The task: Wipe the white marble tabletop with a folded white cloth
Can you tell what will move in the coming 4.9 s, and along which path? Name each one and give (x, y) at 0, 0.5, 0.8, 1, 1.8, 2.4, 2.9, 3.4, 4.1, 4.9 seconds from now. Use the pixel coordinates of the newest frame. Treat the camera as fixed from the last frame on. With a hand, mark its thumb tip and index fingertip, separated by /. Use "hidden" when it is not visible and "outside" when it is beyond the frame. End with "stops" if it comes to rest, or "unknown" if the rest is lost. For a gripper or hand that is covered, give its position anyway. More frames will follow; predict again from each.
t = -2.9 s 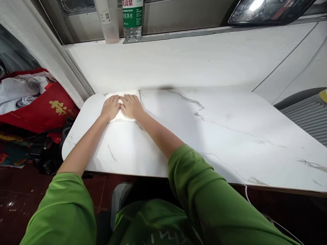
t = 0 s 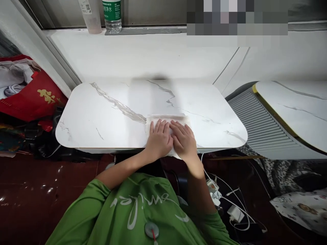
folded white cloth: (168, 136) (191, 116) (182, 92) (180, 90) (165, 125) (156, 93) (150, 107) (133, 127) (132, 91) (102, 128)
left hand: (169, 135)/(168, 124) (193, 115)/(191, 105) (183, 92)/(183, 85) (180, 87)/(181, 81) (164, 123)/(166, 114) (154, 89)/(155, 85) (148, 105)/(150, 98) (129, 124)/(133, 116) (128, 86)/(132, 83) (98, 124)/(102, 115)
right hand: (174, 134)/(166, 124) (194, 113)/(189, 104) (186, 91)/(181, 85) (184, 86)/(179, 81) (166, 124)/(163, 113) (156, 90)/(154, 85) (151, 106)/(151, 98) (132, 127)/(132, 116) (132, 90)/(133, 83) (98, 128)/(101, 115)

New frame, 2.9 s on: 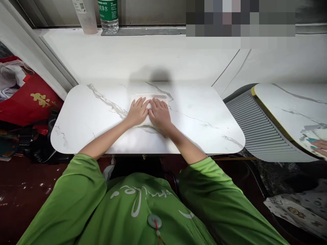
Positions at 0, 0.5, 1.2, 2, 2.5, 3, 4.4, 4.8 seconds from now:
folded white cloth: (148, 110) (131, 132) (130, 93) (99, 133) (104, 95) (102, 103) (89, 94) (92, 111)
left hand: (146, 108)/(149, 101) (127, 129)/(131, 120) (126, 89)/(130, 84) (95, 129)/(99, 119) (100, 91)/(105, 87) (97, 100)/(100, 93) (85, 91)/(90, 86) (87, 110)/(90, 101)
right hand: (150, 109)/(149, 101) (130, 131)/(130, 120) (130, 92)/(131, 85) (95, 133)/(98, 120) (102, 92)/(103, 89) (99, 102)/(100, 94) (85, 94)/(88, 86) (89, 111)/(89, 102)

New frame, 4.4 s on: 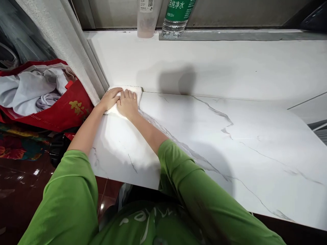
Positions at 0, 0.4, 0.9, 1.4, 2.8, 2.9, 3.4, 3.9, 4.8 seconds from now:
folded white cloth: (123, 100) (126, 122) (144, 155) (155, 105) (192, 111) (191, 107) (198, 119) (234, 169) (212, 111)
left hand: (119, 97)/(124, 90) (121, 121)/(125, 109) (140, 150)/(142, 135) (152, 102)/(153, 94) (189, 109)/(192, 101) (189, 103)/(192, 96) (194, 115)/(196, 106) (233, 166)/(233, 147) (213, 107)/(211, 99)
right hand: (120, 100)/(122, 91) (125, 122)/(124, 111) (144, 156)/(142, 139) (157, 105)/(152, 97) (194, 112)/(189, 103) (194, 106)/(188, 98) (201, 119)/(194, 109) (237, 171)/(229, 150) (220, 109)/(210, 102)

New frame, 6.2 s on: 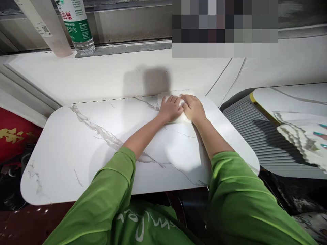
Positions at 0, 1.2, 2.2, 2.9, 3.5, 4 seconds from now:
folded white cloth: (178, 107) (168, 160) (151, 110) (141, 169) (133, 113) (133, 115)
left hand: (180, 106)/(180, 98) (168, 161)/(169, 145) (150, 108)/(151, 101) (140, 171)/(142, 154) (128, 110)/(131, 103) (128, 113)/(130, 106)
right hand: (183, 105)/(177, 99) (173, 160)/(167, 145) (156, 107)/(152, 100) (142, 170)/(142, 151) (133, 112)/(130, 103) (133, 114)/(131, 105)

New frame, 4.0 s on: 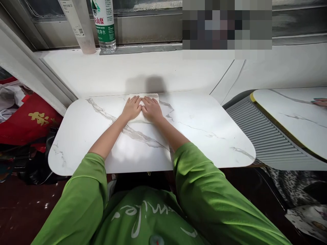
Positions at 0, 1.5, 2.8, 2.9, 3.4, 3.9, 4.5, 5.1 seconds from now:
folded white cloth: (143, 108) (127, 103) (106, 127) (104, 117) (103, 109) (77, 146) (85, 115) (100, 119)
left hand: (139, 105)/(141, 99) (124, 99)/(128, 95) (102, 125)/(105, 117) (101, 115)/(104, 109) (100, 108)/(103, 103) (73, 144)/(75, 133) (83, 115)/(86, 107) (96, 119)/(99, 111)
right hand: (144, 106)/(142, 99) (128, 101)/(127, 95) (105, 126)/(105, 116) (104, 116)/(104, 108) (103, 109)/(103, 102) (74, 146)/(75, 132) (85, 115)/(85, 107) (100, 119)/(98, 112)

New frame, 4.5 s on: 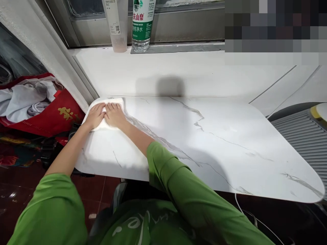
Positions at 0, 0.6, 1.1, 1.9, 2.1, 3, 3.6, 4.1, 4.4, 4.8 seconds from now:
folded white cloth: (106, 113) (121, 119) (145, 151) (151, 109) (160, 125) (173, 110) (185, 130) (241, 164) (231, 127) (222, 114)
left hand: (105, 112)/(107, 105) (118, 118)/(120, 110) (144, 151)/(147, 135) (148, 108)/(150, 101) (159, 124)/(160, 115) (171, 108)/(173, 102) (185, 128)/(183, 117) (245, 164)/(239, 144) (231, 125)/(229, 114) (223, 112)/(220, 103)
right hand: (106, 113)/(107, 105) (121, 119)/(119, 111) (146, 154)/(141, 139) (152, 110)/(150, 102) (162, 126)/(159, 116) (175, 110)/(170, 102) (189, 130)/(182, 119) (250, 165)/(235, 148) (235, 126)/(225, 117) (225, 113)/(218, 104)

